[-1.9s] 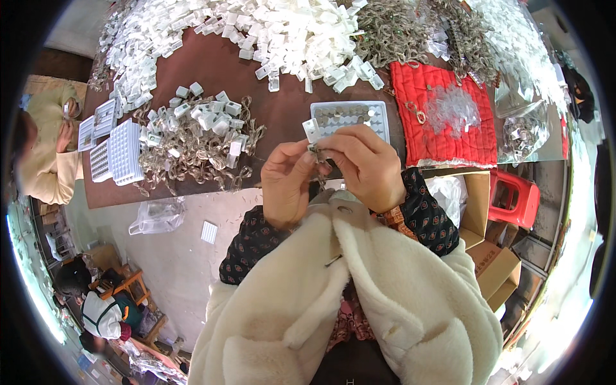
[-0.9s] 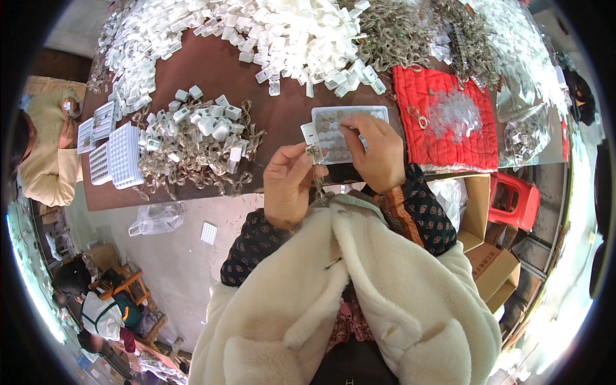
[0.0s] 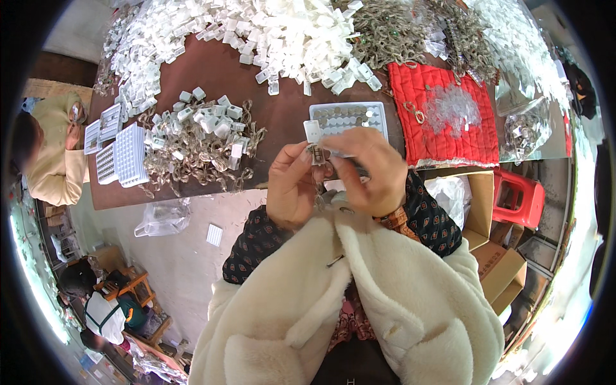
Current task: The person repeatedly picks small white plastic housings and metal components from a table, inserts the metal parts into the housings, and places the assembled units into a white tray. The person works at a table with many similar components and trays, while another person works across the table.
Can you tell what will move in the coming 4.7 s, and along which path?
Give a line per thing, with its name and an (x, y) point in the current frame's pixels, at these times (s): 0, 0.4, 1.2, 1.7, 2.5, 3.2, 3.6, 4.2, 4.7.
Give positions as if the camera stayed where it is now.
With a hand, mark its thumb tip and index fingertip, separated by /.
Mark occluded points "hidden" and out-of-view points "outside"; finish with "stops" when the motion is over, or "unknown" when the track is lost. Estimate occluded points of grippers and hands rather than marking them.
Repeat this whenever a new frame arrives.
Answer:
white battery housing with LED string: (315, 141) (323, 159) (317, 159) (323, 157) (337, 163) (163, 139) hidden hidden hidden
coiled LED wire string: (415, 113) (415, 113) (415, 113) (415, 113) (415, 113) (380, 124) (357, 131) (359, 154) (353, 131)
left hand: (303, 155)/(308, 146) (308, 158)/(316, 151) (296, 159)/(325, 146) (309, 159)/(315, 154) (324, 165)/(327, 156) (167, 124)/(159, 114) (347, 138)/(352, 122) (337, 150)/(343, 147) (351, 119)/(351, 114)
right hand: (336, 151)/(332, 132) (328, 156)/(324, 144) (334, 173)/(324, 158) (425, 144)/(426, 135) (352, 162)/(349, 154) (405, 104)/(405, 96) (387, 140)/(388, 130) (369, 159)/(367, 142) (375, 139)/(378, 126)

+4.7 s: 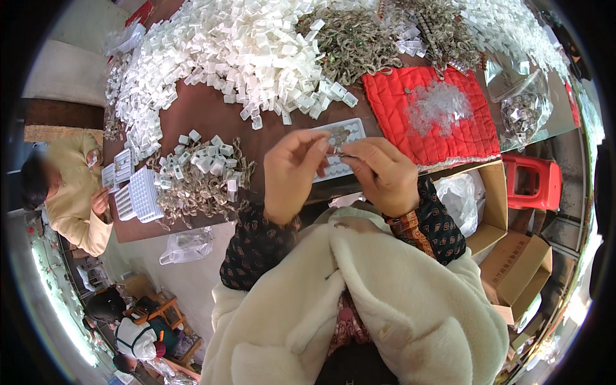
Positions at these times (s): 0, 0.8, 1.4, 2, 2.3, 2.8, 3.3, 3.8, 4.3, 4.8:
coiled LED wire string: (336, 151) (364, 138) (337, 162) (324, 172) (319, 177) (310, 171) (317, 177) (309, 180) (319, 198) (326, 199)
small white plastic housing: hidden hidden (326, 151) (307, 165) (302, 165) (296, 160) (295, 163) (297, 164) (294, 165) (300, 164)
left hand: (325, 143)/(326, 137) (292, 103)/(295, 108) (331, 177)/(328, 155) (318, 184)/(306, 174) (313, 187)/(296, 177) (308, 182)/(296, 173) (302, 183)/(289, 174) (299, 185)/(291, 175) (292, 182)/(289, 173) (294, 182)/(292, 170)
right hand: (350, 158)/(349, 147) (378, 145)/(380, 135) (342, 167)/(338, 156) (331, 178)/(328, 168) (327, 189)/(322, 175) (323, 187)/(315, 174) (322, 183)/(323, 170) (317, 193)/(316, 181) (349, 143)/(344, 133) (337, 151)/(336, 144)

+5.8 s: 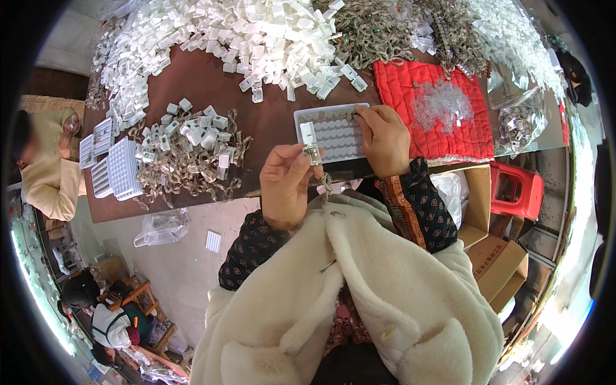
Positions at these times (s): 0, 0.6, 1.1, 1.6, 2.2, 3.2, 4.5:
coiled LED wire string: (324, 183) (328, 190) (321, 192) (320, 204) (321, 203) (334, 196) hidden
small white plastic housing: (310, 140) (314, 145) (310, 145) (315, 156) (304, 160) (323, 165) (158, 147)
left hand: (301, 158)/(302, 148) (302, 163)/(303, 154) (296, 163)/(302, 153) (298, 165)/(303, 156) (291, 158)/(307, 148) (312, 163)/(315, 162) (167, 133)/(160, 122)
right hand: (361, 118)/(359, 107) (328, 160)/(326, 150) (326, 173)/(319, 158) (317, 146)/(314, 136) (317, 171)/(313, 164) (412, 135)/(409, 126) (356, 89)/(366, 76)

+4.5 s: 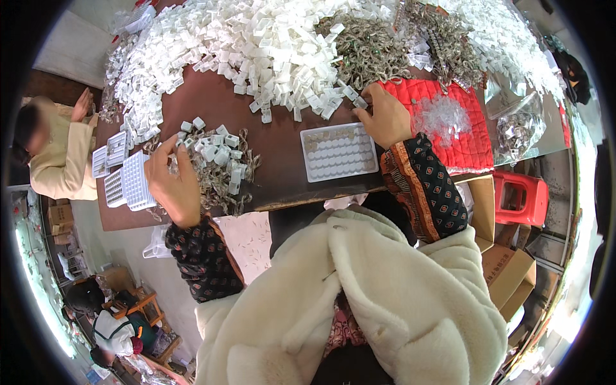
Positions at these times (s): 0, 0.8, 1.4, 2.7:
small white plastic housing: (360, 102) (305, 155) (310, 155) (301, 172)
coiled LED wire string: hidden (387, 53) (406, 55) (342, 197)
left hand: (183, 149)/(176, 139) (302, 165)/(306, 152) (308, 168)/(311, 153) (315, 187)/(306, 170)
right hand: (358, 109)/(367, 96) (378, 53)/(382, 47) (406, 51)/(405, 42) (330, 190)/(322, 178)

